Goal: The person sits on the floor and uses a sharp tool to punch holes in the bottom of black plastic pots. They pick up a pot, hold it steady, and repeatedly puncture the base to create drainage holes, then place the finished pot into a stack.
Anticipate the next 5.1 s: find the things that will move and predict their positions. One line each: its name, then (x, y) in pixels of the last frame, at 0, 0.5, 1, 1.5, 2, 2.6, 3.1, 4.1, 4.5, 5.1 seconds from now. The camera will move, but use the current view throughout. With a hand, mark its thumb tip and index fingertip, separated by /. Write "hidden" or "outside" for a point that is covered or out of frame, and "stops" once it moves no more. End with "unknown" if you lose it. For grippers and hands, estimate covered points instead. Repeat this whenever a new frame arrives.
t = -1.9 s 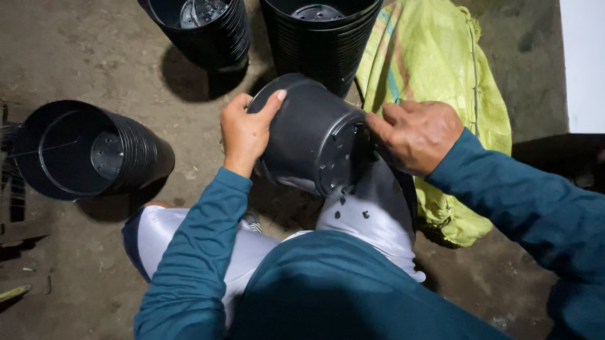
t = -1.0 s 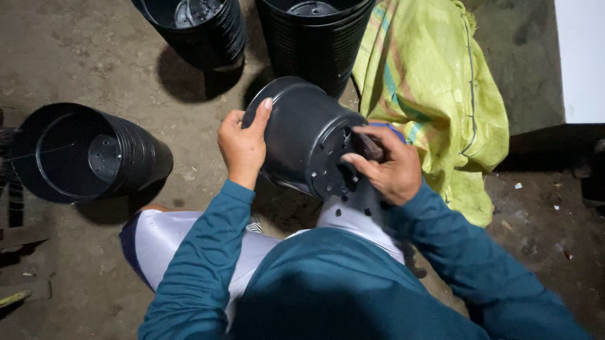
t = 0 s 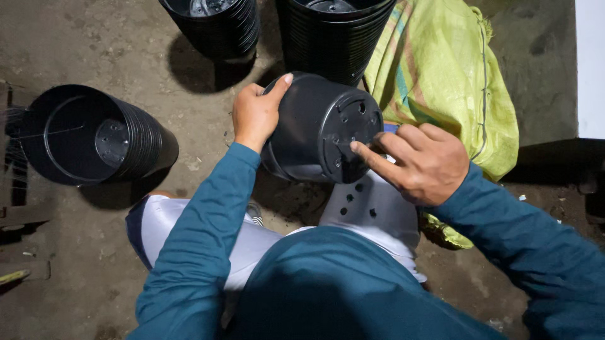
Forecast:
small knife: (369, 146) (357, 144) (349, 143) (361, 131) (371, 155) (363, 137) (363, 131) (350, 133) (387, 129) (377, 137)
left hand: (288, 79)/(269, 108) (288, 76)/(266, 108) (291, 74)/(269, 102) (300, 66)/(274, 88) (302, 66)/(276, 90) (305, 65)/(276, 87) (305, 62)/(277, 86) (306, 61)/(274, 88) (299, 65)/(273, 92) (294, 70)/(272, 95)
right hand: (382, 159)/(355, 139) (378, 152)/(355, 136) (368, 165)/(351, 136) (381, 146)/(355, 120) (377, 163)/(371, 143) (385, 153)/(368, 129) (396, 128)/(359, 117) (393, 146)/(360, 120) (366, 145)/(373, 125) (349, 152)/(349, 153)

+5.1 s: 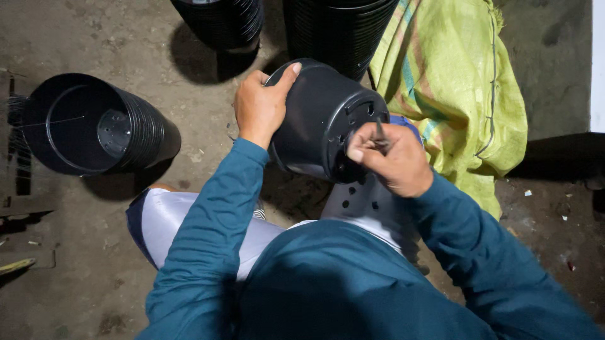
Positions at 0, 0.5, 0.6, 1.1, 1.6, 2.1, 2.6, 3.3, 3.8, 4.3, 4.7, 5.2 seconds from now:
black plastic pot: (323, 120) (327, 122) (325, 121) (326, 119) (321, 127) (318, 131) (317, 130) (320, 123) (317, 126) (320, 131) (320, 133) (319, 127)
small knife: (380, 135) (365, 170) (362, 173) (357, 183) (409, 156) (390, 134) (387, 128) (378, 167) (395, 139) (383, 153) (367, 163) (366, 165)
left hand: (296, 67)/(273, 92) (294, 75)/(271, 97) (295, 75)/(270, 95) (303, 78)/(271, 91) (286, 85)/(268, 108) (282, 87)/(268, 113) (282, 88)/(267, 113) (276, 98)/(263, 115) (274, 101)/(260, 119) (268, 97)/(259, 132) (270, 97)/(259, 133) (271, 95)/(259, 128)
right hand: (351, 150)/(351, 152) (375, 179)/(355, 197) (376, 178)/(354, 193) (361, 193)/(353, 198) (411, 167)/(410, 149) (401, 151)/(394, 128) (397, 145)/(391, 126) (389, 163)/(374, 168) (376, 138)/(378, 140) (403, 168)/(394, 151) (391, 176)/(368, 159) (395, 185)/(376, 161)

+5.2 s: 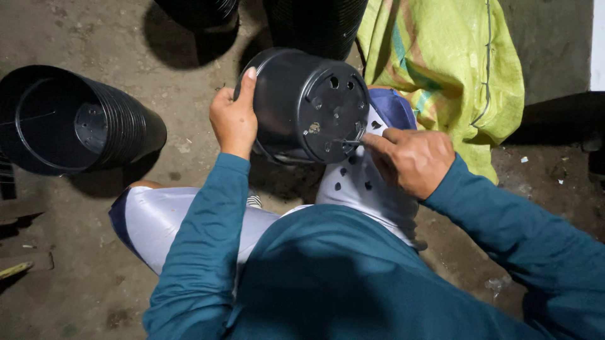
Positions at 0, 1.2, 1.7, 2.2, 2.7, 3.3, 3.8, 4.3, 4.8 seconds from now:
black plastic pot: (304, 106) (306, 102) (307, 98) (306, 100) (309, 95) (308, 100) (306, 100) (213, 60) (252, 9)
small knife: (355, 143) (364, 156) (354, 155) (369, 155) (366, 166) (379, 138) (415, 132) (385, 160) (387, 154)
left hand: (251, 73)/(242, 111) (248, 80)/(244, 106) (252, 79)/(246, 99) (250, 80)/(245, 104) (247, 85)/(244, 104) (245, 90)/(247, 112) (242, 93)/(248, 121) (154, 97)/(163, 109) unknown
right hand: (387, 162)/(365, 138) (375, 158)/(357, 165) (388, 178)/(366, 153) (378, 163)/(380, 159) (373, 163)/(366, 176) (361, 142)/(362, 143) (415, 130)/(413, 136) (369, 169)/(375, 173) (371, 161)/(375, 167)

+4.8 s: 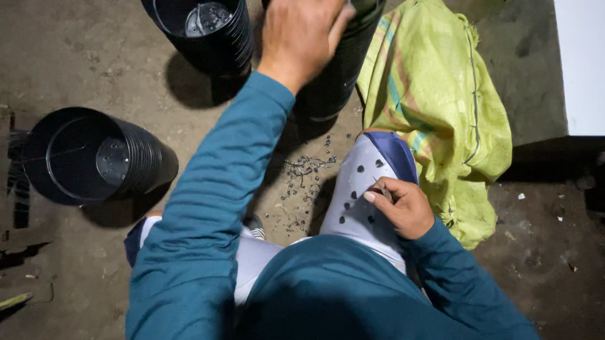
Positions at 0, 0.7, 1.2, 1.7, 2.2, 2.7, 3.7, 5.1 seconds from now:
black plastic pot: (262, 71) (318, 9) (318, 9) (318, 9) (318, 9) (318, 9) hidden hidden
black plastic pot: (196, 17) (192, 3) outside (264, 111) (293, 147) (295, 150) (300, 142) (305, 141)
small knife: (384, 191) (389, 185) (389, 183) (382, 167) (339, 135) (347, 136) (352, 147) (367, 161)
right hand: (369, 197)/(373, 202) (374, 192)/(376, 196) (375, 191)/(376, 196) (385, 173)/(376, 166) (358, 149)/(344, 130) (372, 152)/(354, 128) (344, 156)/(347, 141) (385, 156)/(362, 148)

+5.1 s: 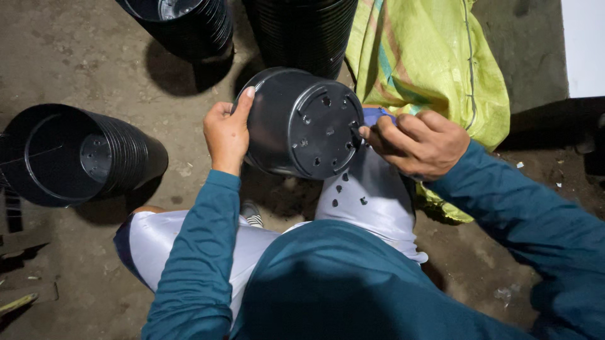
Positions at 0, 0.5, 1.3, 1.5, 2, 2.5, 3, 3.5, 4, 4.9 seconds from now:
black plastic pot: (300, 124) (297, 121) (299, 117) (300, 118) (299, 117) (304, 116) (300, 113) (299, 111) (299, 106) (299, 106)
small knife: (365, 138) (369, 127) (400, 145) (368, 131) (383, 123) (349, 149) (353, 143) (351, 168) (365, 168) (375, 146)
right hand: (383, 132)/(359, 124) (385, 136)/(380, 122) (382, 144)/(386, 152) (363, 139)/(363, 126) (384, 130)/(384, 124) (372, 153)/(346, 144) (383, 156)/(361, 133) (358, 168)/(351, 183) (368, 165)/(356, 180) (389, 168)/(375, 146)

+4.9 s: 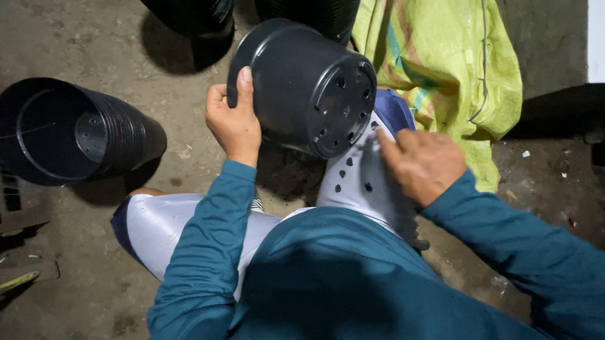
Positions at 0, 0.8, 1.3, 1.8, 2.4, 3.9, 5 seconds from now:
black plastic pot: (302, 89) (306, 85) (309, 84) (309, 81) (308, 81) outside outside
small knife: (380, 132) (342, 130) (350, 140) (350, 148) (340, 152) (363, 138) (372, 133)
left hand: (247, 72)/(240, 94) (253, 68)/(241, 91) (259, 68)/(242, 90) (258, 70)/(242, 89) (261, 70)/(242, 91) outside outside
right hand: (394, 156)/(379, 132) (372, 142)/(338, 125) (362, 147)/(354, 138) (361, 158)/(346, 170) (361, 171)/(351, 149) (372, 145)/(366, 130) (374, 137)/(372, 125)

